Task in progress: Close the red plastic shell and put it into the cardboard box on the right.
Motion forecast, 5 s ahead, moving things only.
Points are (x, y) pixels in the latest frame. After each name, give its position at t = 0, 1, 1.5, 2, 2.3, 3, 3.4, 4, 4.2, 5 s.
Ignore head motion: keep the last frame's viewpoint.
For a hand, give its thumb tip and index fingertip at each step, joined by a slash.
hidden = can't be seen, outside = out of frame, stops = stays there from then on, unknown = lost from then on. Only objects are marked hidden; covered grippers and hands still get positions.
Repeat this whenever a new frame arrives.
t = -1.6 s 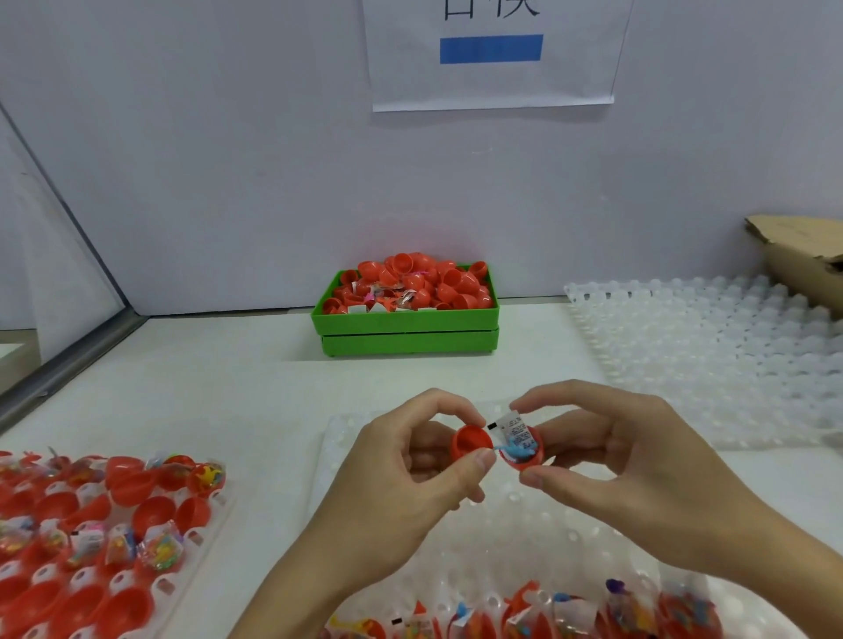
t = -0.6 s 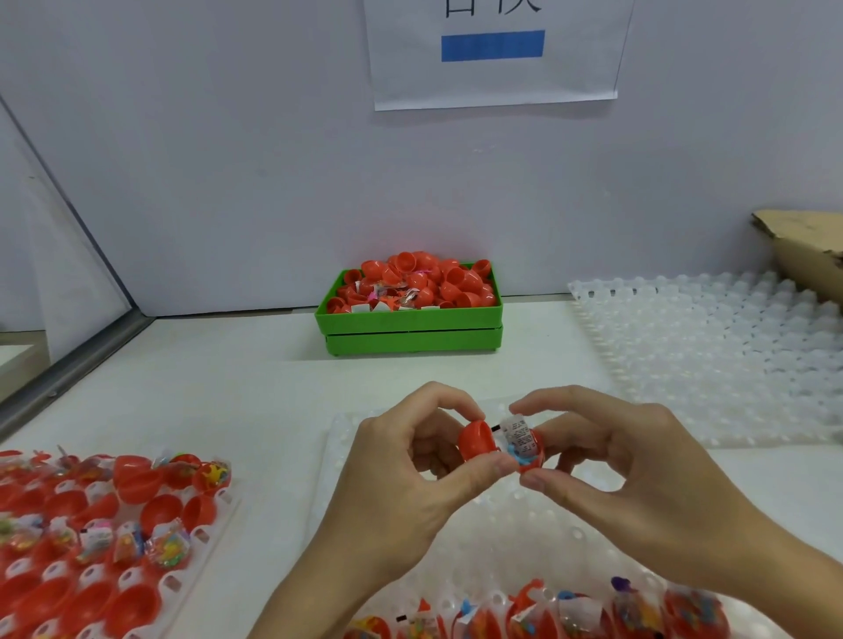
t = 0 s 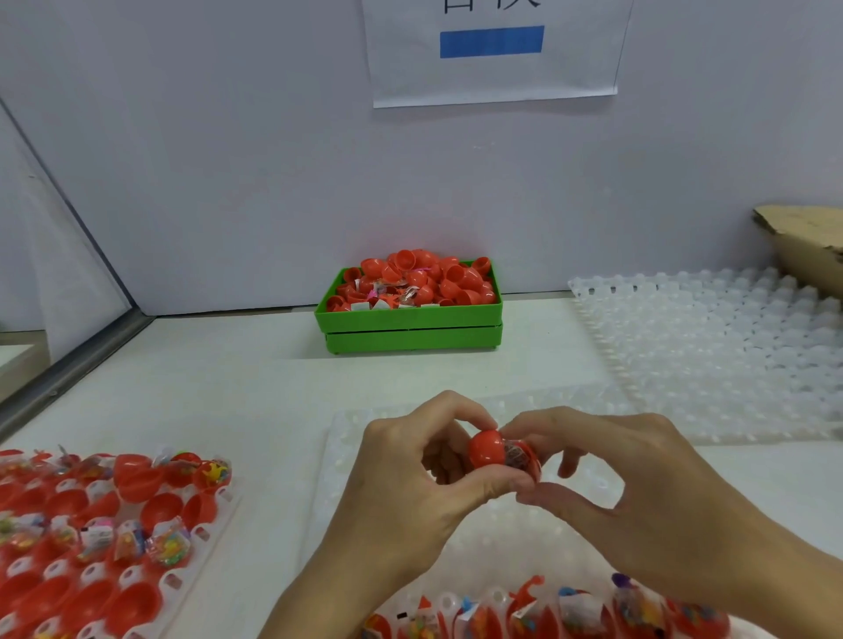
red plastic egg shell with toy packet: (503, 453) (513, 460) (507, 435) (508, 437) (502, 435) (505, 433) (509, 431) (505, 427) (506, 427) (507, 435)
left hand: (538, 482)/(505, 433) (550, 496)/(516, 435) (524, 472)/(508, 415) (527, 481)/(526, 414) (521, 469)/(494, 416) (514, 472)/(506, 409) (526, 465)/(529, 405) (517, 465)/(512, 397) (521, 466)/(509, 391) (526, 481)/(516, 411)
right hand: (508, 495)/(487, 429) (519, 480)/(515, 424) (518, 464)/(505, 421) (521, 456)/(505, 410) (516, 465)/(493, 409) (518, 465)/(507, 422) (520, 459)/(510, 422) (510, 466)/(516, 433) (514, 463)/(513, 426) (520, 457)/(514, 429)

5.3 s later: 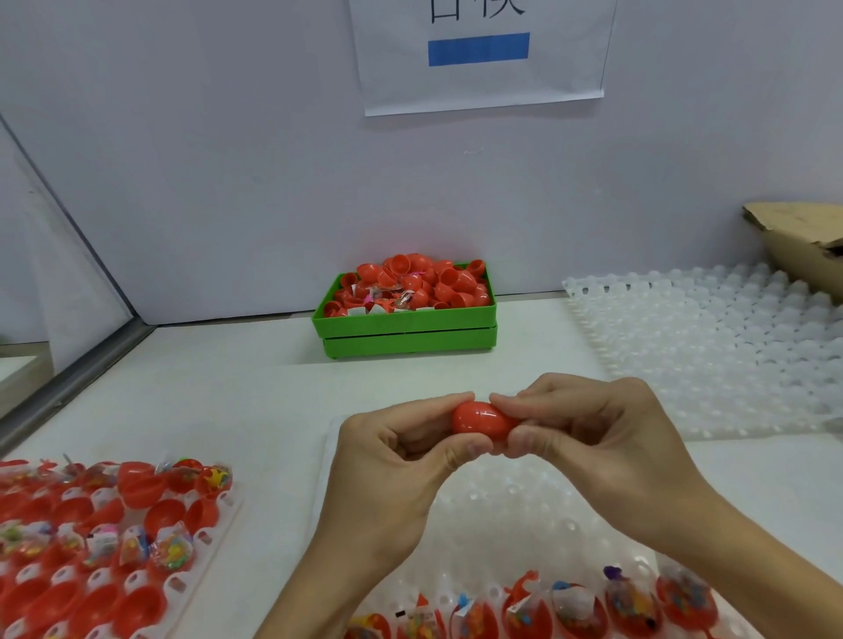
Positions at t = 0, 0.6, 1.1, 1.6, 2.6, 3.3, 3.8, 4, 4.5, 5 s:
red plastic egg shell with toy packet: (485, 422) (499, 432) (489, 442) (496, 427) (492, 425) (495, 424) (495, 425) (494, 428) (497, 440) (488, 434)
left hand: (495, 450)/(493, 403) (495, 437)/(522, 388) (492, 450)/(511, 425) (508, 462)/(489, 375) (513, 478)/(494, 409) (502, 456)/(502, 398) (502, 463)/(498, 399) (504, 464)/(500, 400) (495, 462)/(497, 417) (483, 447)/(487, 413)
right hand: (504, 438)/(489, 404) (514, 443)/(461, 387) (477, 466)/(448, 425) (492, 425)/(465, 399) (501, 432)/(488, 410) (504, 426)/(492, 414) (510, 421)/(492, 411) (508, 424)/(491, 412) (503, 439)/(492, 430) (501, 433)/(490, 430)

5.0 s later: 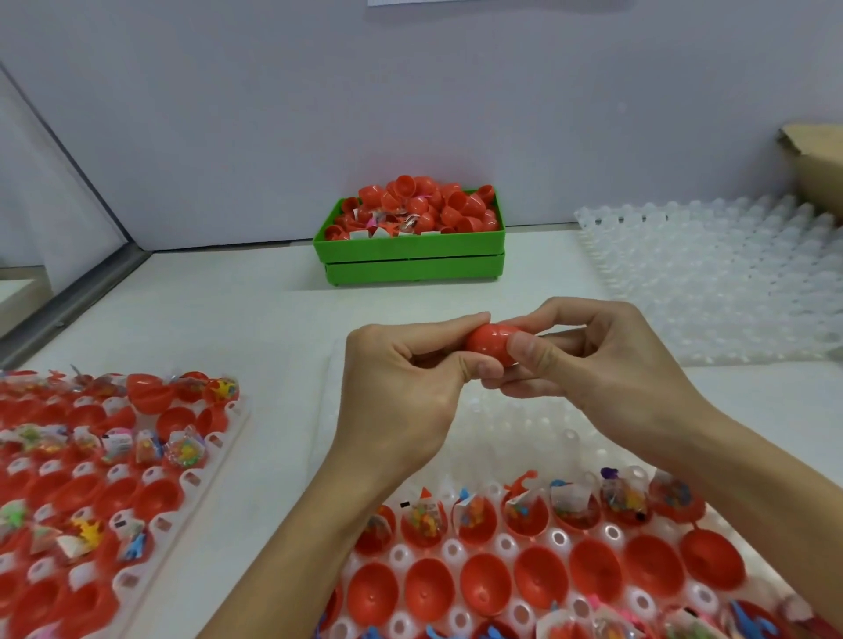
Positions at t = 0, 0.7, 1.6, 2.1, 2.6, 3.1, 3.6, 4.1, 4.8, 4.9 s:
red plastic egg shell with toy packet: (495, 344) (498, 353) (497, 348) (502, 361) (499, 348) (494, 330) (493, 331) (501, 297) (424, 161) (417, 155)
left hand: (489, 358)/(496, 321) (490, 365)/(497, 324) (496, 362)/(517, 326) (548, 417)/(533, 309) (543, 382)/(531, 308) (533, 372)/(516, 313) (520, 360)/(479, 336) (490, 302)/(475, 290) (417, 169)/(396, 160) (410, 158)/(389, 149)
right hand: (510, 340)/(497, 340) (513, 348)/(496, 342) (509, 341)/(485, 331) (503, 378)/(478, 297) (498, 352)/(478, 322) (519, 330)/(497, 317) (536, 319)/(495, 311) (548, 292)/(494, 288) (454, 159)/(433, 158) (446, 150)/(427, 154)

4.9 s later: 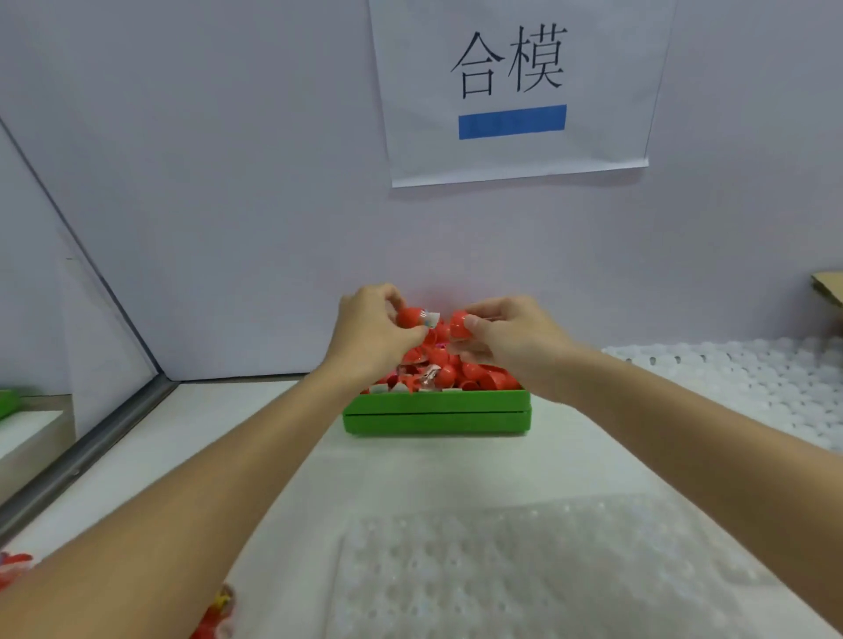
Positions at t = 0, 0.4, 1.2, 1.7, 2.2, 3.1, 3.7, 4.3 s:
red plastic egg shell with toy packet: (437, 321) (439, 327) (440, 342) stops
translucent egg tray holding red shells: (540, 615) (540, 615) (540, 615) (540, 615) (483, 572) (508, 631) stops
left hand: (430, 324)/(409, 317) (417, 331)/(411, 310) (369, 413)/(404, 432) (342, 622)/(325, 574) (346, 507)/(341, 483) (625, 610)/(624, 558) (589, 621)/(593, 577) outside/(601, 580)
right hand: (465, 319)/(447, 321) (475, 318)/(455, 305) (582, 378)/(523, 380) outside/(711, 600) (669, 524)/(651, 513) outside/(617, 558) outside/(606, 548) outside/(610, 544)

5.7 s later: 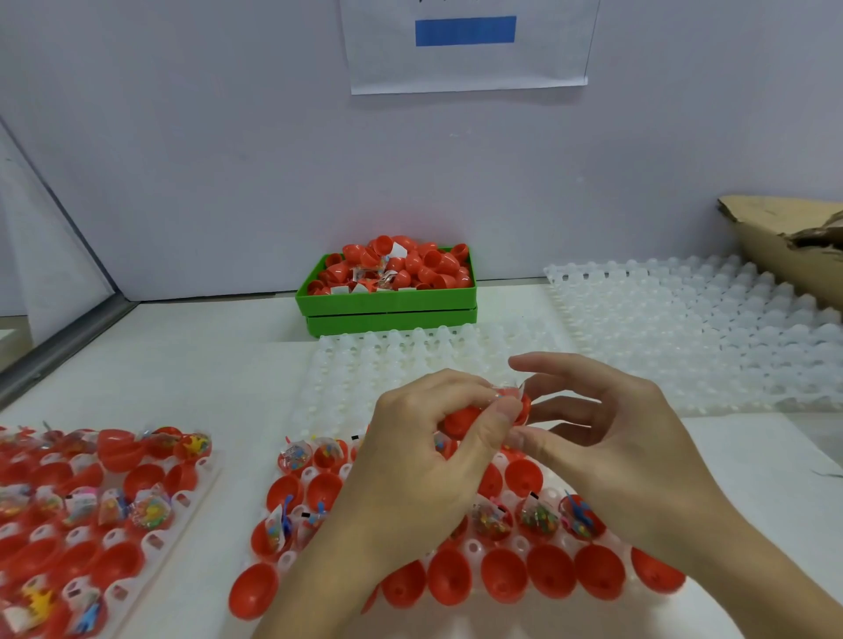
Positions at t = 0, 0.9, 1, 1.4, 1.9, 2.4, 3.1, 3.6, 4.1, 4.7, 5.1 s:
red plastic egg shell with toy packet: (487, 414) (486, 416) (484, 417) (489, 421) (483, 426) (485, 425) (482, 416) (495, 394) (501, 389) (501, 401) (496, 410)
left hand: (514, 395)/(522, 409) (500, 408)/(516, 409) (500, 407)/(516, 416) (493, 426)/(523, 411) (515, 421)/(532, 371) (508, 416)/(518, 407) (494, 401)/(502, 394) (509, 425)/(482, 362) (513, 407)/(490, 354) (522, 410)/(517, 385) (516, 415)/(513, 400)
right hand: (509, 448)/(504, 367) (494, 449)/(496, 370) (492, 452)/(494, 374) (500, 446)/(503, 374) (499, 450)/(493, 374) (499, 448)/(507, 383) (499, 430)/(490, 382) (515, 416)/(523, 357) (522, 409)/(506, 369) (524, 418)/(505, 384) (523, 424)/(504, 398)

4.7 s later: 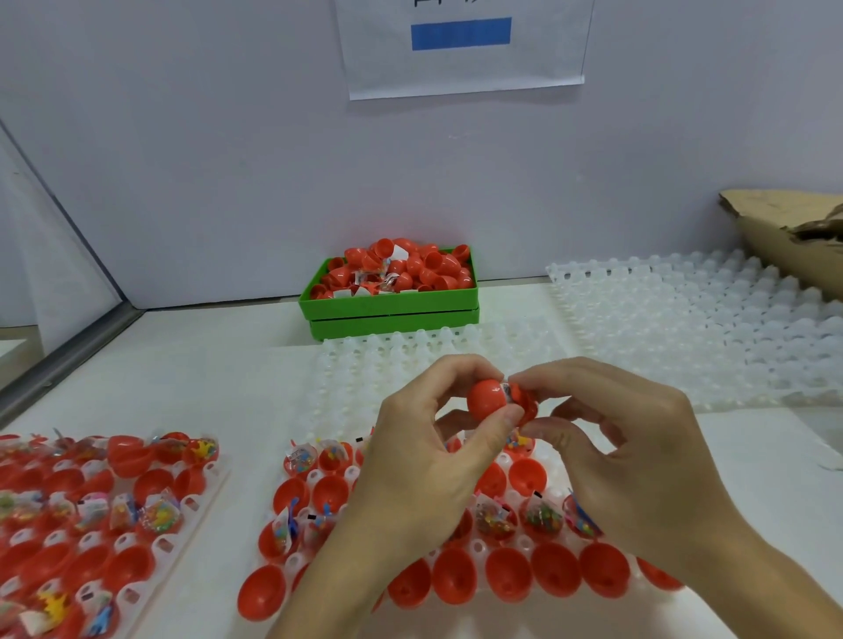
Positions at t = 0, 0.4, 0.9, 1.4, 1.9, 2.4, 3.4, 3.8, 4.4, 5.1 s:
red plastic egg shell with toy packet: (502, 401) (497, 409) (503, 401) (503, 405) (509, 401) (518, 399) (510, 413) (512, 398) (519, 409) (521, 397)
left hand: (523, 409)/(518, 384) (517, 415)/(514, 399) (529, 416)/(523, 379) (510, 418)/(530, 390) (525, 431)/(515, 377) (533, 434)/(521, 369) (509, 431)/(514, 389) (489, 401)/(523, 370) (536, 402)/(549, 388) (521, 412)/(536, 370)
right hand: (525, 417)/(505, 384) (525, 423)/(505, 397) (536, 408)/(506, 392) (526, 416)/(506, 383) (524, 416)/(513, 382) (525, 419)/(521, 382) (519, 432)/(518, 407) (520, 413)/(517, 374) (513, 439)/(492, 384) (538, 365)/(492, 387)

